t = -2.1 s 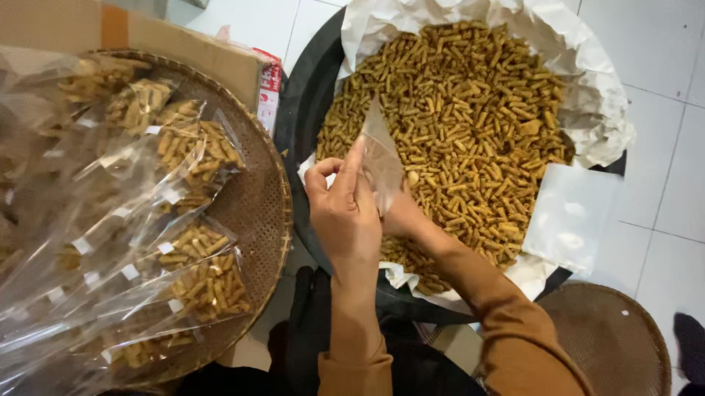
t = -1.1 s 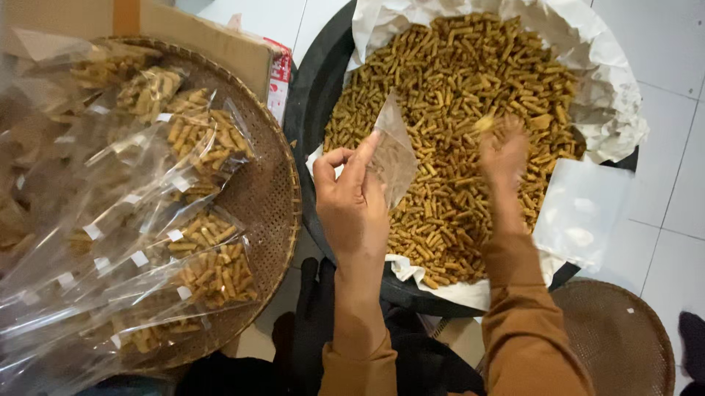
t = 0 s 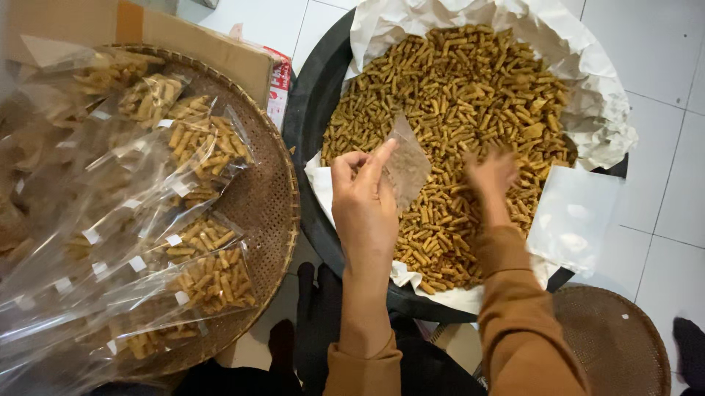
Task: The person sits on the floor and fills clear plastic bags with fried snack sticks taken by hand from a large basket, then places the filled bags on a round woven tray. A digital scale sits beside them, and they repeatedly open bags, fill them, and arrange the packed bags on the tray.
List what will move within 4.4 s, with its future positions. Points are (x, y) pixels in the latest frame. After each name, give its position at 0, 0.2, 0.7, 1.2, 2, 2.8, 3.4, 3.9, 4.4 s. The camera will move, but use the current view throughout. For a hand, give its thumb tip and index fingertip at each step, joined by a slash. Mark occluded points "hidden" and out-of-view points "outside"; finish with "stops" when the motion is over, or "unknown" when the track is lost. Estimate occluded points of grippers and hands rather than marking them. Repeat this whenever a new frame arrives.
clear plastic bag: (405, 163) (408, 165) (402, 167) (401, 173) (413, 167) (387, 168) (398, 158) (406, 157) (424, 155)
handful of fried snack sticks: hidden hidden hidden hidden hidden hidden hidden (440, 191) (443, 155)
left hand: (380, 174)/(389, 141) (384, 179)/(393, 144) (379, 177)/(387, 144) (382, 179)/(389, 152) (400, 180)/(404, 157) (373, 182)/(384, 157) (376, 181)/(377, 137) (383, 174)/(388, 132) (401, 170)/(408, 134)
right hand: (465, 148)/(491, 140) (396, 182)/(415, 163) (389, 212)/(393, 195) (412, 185)/(411, 181) (478, 157)/(459, 148) (398, 158)/(421, 141) (376, 228)/(375, 206) (454, 166)/(441, 173) (478, 147)/(453, 130)

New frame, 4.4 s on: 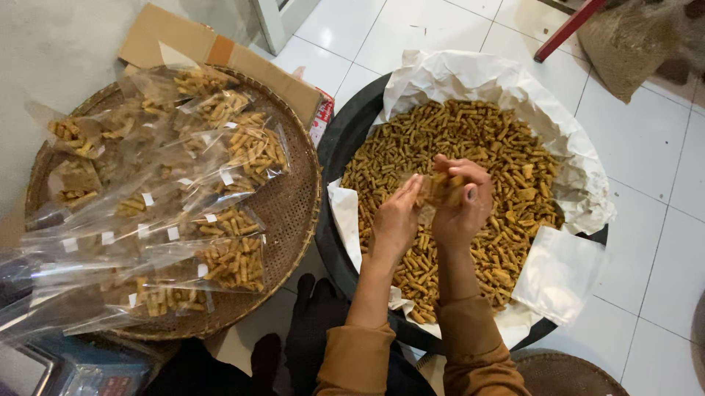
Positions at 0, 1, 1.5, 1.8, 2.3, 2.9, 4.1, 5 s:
clear plastic bag: (431, 195) (367, 172) (278, 185) (301, 179) (387, 195) (415, 214) (257, 190) (236, 208)
handful of fried snack sticks: hidden hidden hidden hidden (455, 210) (418, 224) hidden hidden
left hand: (409, 204)/(420, 174) (345, 177)/(339, 145) (258, 202)/(250, 167) (287, 198)/(276, 162) (364, 215)/(368, 178) (401, 225)/(403, 198) (235, 195)/(233, 167) (255, 233)/(253, 219)
right hand: (476, 186)/(457, 172) (403, 250)/(424, 227) (399, 240)/(413, 216) (399, 238)/(411, 223) (477, 191)/(456, 194) (431, 207)/(418, 207) (482, 240)/(484, 233) (568, 262)/(597, 270)

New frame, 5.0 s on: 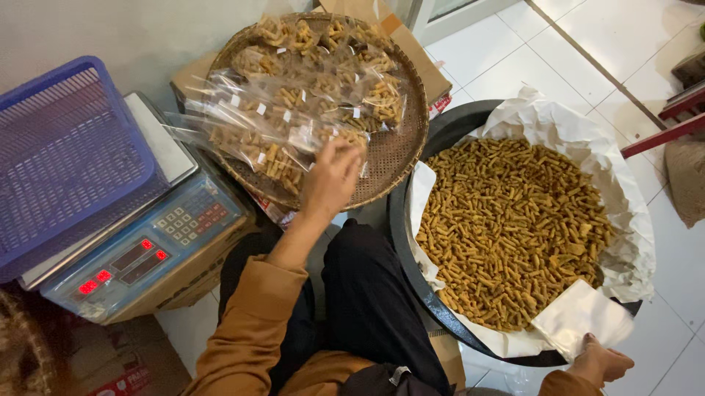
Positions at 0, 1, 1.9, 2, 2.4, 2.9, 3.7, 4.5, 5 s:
clear plastic bag: (584, 321) (586, 316) (454, 238) (449, 236) (455, 251) (450, 222) (447, 244) (462, 193) (469, 175)
left hand: (358, 161)/(361, 149) (417, 216)/(426, 209) (449, 204)/(440, 187) (442, 203)/(437, 192) (433, 218)/(432, 218) (450, 223)/(433, 217) (446, 227)/(446, 230) (449, 191)/(461, 176) (455, 191)/(464, 171)
right hand: (586, 331)/(612, 349) (584, 326)/(618, 342) (479, 240)/(477, 237) (476, 238)/(474, 235) (480, 239)/(479, 238) (459, 231)/(461, 216) (448, 275)/(445, 255) (494, 191)/(498, 191) (440, 195)/(451, 191)

